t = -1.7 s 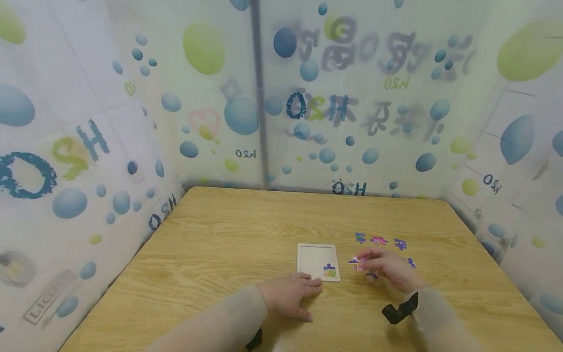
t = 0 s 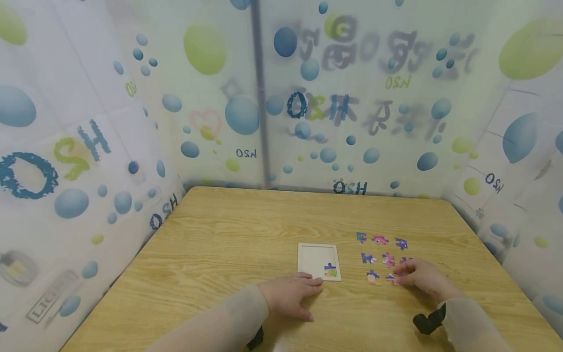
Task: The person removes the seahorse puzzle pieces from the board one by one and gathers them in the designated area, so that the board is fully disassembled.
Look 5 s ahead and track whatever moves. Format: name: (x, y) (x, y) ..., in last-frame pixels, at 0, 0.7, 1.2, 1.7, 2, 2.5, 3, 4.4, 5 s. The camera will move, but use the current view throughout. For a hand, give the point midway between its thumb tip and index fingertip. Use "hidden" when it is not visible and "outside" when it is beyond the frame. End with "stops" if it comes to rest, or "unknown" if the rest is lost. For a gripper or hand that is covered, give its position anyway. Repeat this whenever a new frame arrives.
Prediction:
right hand: (390, 277) (360, 262) (329, 264) stops

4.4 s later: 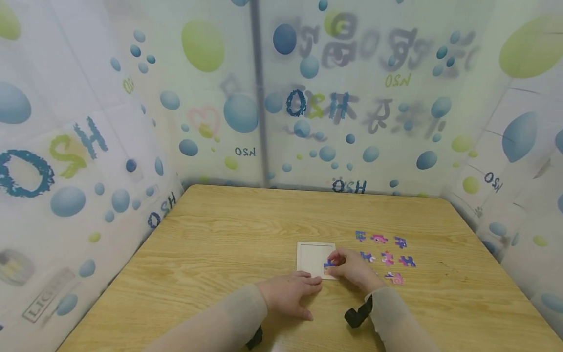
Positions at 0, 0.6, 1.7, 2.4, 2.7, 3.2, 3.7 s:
blue and yellow corner puzzle piece: (330, 268) (330, 268) (330, 267) (345, 260) (358, 261) (387, 263) hidden
right hand: (324, 266) (325, 265) (326, 264) (339, 256) (353, 256) (381, 261) unknown

